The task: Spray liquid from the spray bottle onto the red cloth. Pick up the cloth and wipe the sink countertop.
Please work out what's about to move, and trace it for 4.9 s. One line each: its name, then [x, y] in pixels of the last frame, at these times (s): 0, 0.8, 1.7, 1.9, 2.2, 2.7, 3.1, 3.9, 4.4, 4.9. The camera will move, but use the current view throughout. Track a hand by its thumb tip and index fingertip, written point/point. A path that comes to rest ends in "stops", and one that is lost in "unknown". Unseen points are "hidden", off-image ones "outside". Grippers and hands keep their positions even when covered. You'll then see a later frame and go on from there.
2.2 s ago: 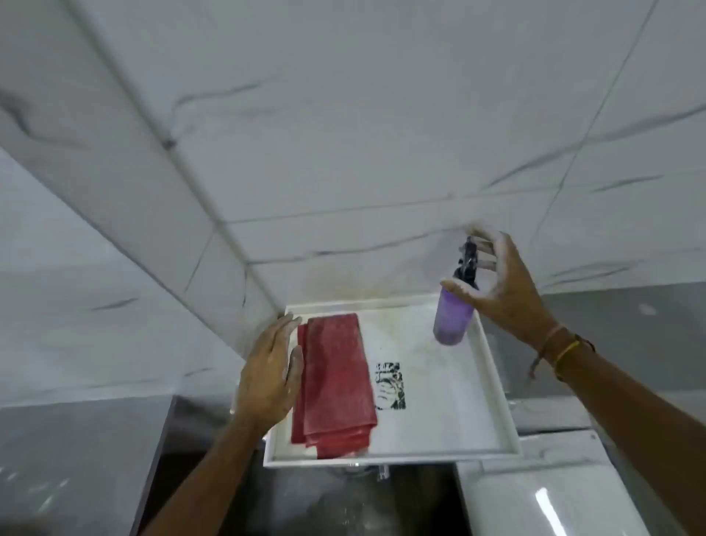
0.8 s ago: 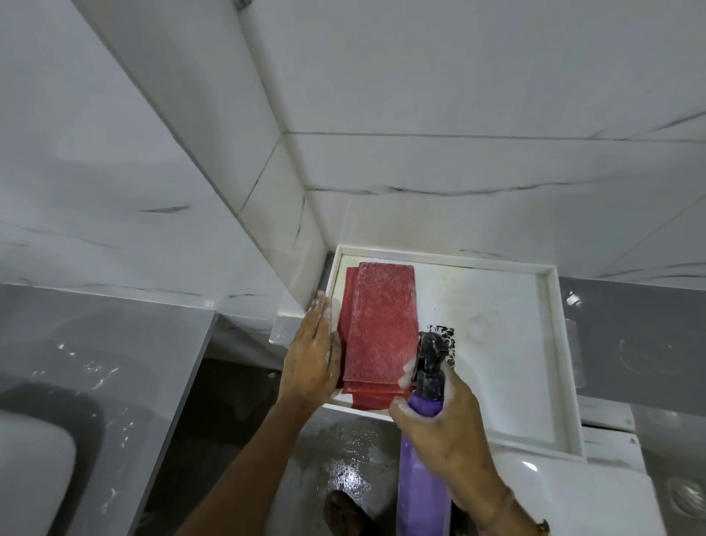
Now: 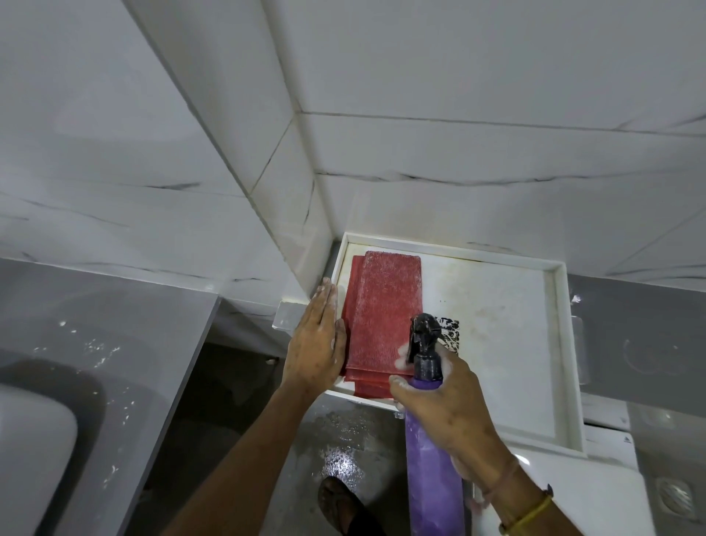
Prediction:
purple spray bottle: [430, 437] [434, 458] [435, 457] [439, 460] [467, 431] [569, 285] [567, 277] [568, 282] hidden hidden
red cloth: [384, 320] [384, 320] [384, 320] [384, 320] [384, 320] [384, 320] [390, 325] [397, 331] [199, 384] [25, 310]
left hand: [347, 319]/[333, 283] [346, 318]/[333, 282] [347, 319]/[332, 282] [346, 318]/[332, 282] [347, 319]/[334, 283] [362, 305]/[353, 279] [385, 289]/[348, 273] [399, 319]/[390, 290] [59, 352]/[67, 323] outside
right hand: [388, 377]/[395, 359] [391, 399]/[398, 396] [386, 373]/[403, 389] [392, 372]/[410, 392] [427, 336]/[437, 339] [563, 235]/[621, 198] [548, 241]/[594, 212] [406, 350]/[444, 284] [170, 348]/[174, 337] outside

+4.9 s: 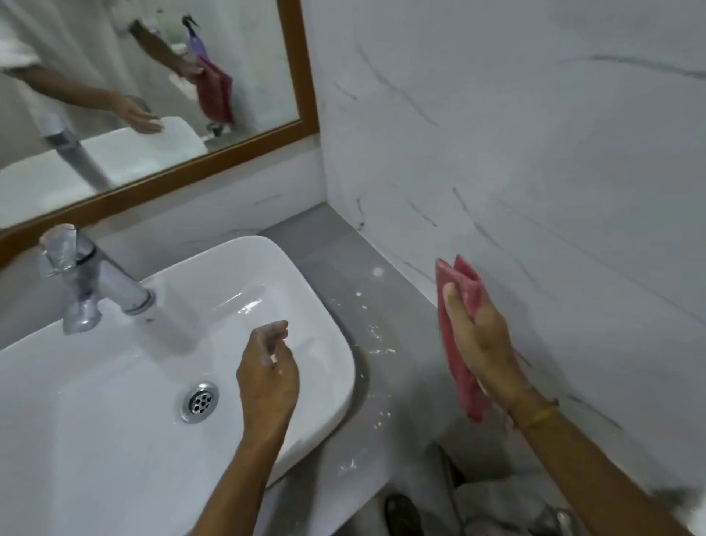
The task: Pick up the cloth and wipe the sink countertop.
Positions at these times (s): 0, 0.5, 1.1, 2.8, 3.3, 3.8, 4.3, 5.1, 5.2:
red cloth: [460, 332] [363, 286] [375, 301] [443, 362] [427, 396] [409, 435] outside outside outside
left hand: [279, 342]/[285, 323] [322, 291]/[292, 273] [305, 269]/[279, 255] [303, 269]/[278, 258] unknown
right hand: [445, 283]/[444, 258] [331, 297]/[332, 265] [339, 311]/[331, 286] [416, 365]/[413, 340] unknown

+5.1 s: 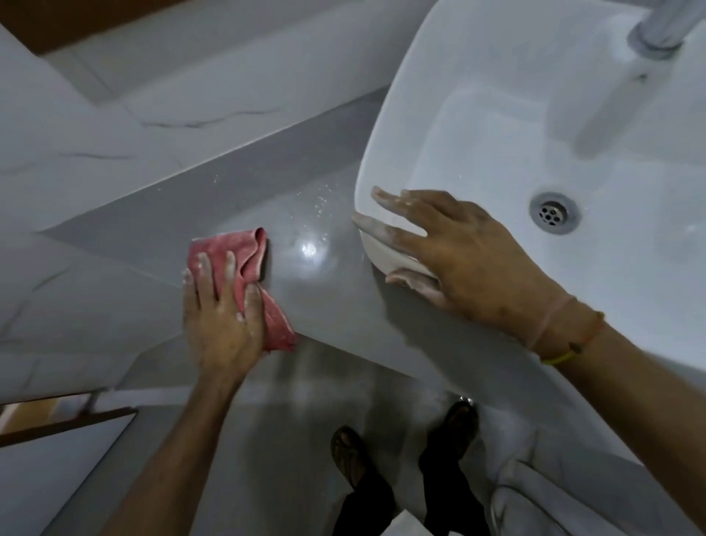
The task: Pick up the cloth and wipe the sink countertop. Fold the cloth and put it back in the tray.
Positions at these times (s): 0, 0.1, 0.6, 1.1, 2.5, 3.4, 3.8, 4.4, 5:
red cloth: [238, 287] [216, 272] [265, 247] [328, 215] [271, 239] [321, 225] [323, 258] [290, 253] outside
left hand: [250, 286]/[223, 259] [226, 265]/[201, 240] [283, 228]/[274, 197] [357, 204]/[346, 169] [287, 222]/[278, 196] [367, 232]/[360, 191] [319, 209]/[284, 194] [297, 212]/[286, 203] outside
right hand: [391, 274]/[363, 211] [392, 275]/[364, 212] [393, 273]/[367, 213] [391, 274]/[368, 211] [391, 268]/[362, 211] [393, 278]/[373, 213] [354, 343]/[352, 316] [282, 297]/[353, 258] outside

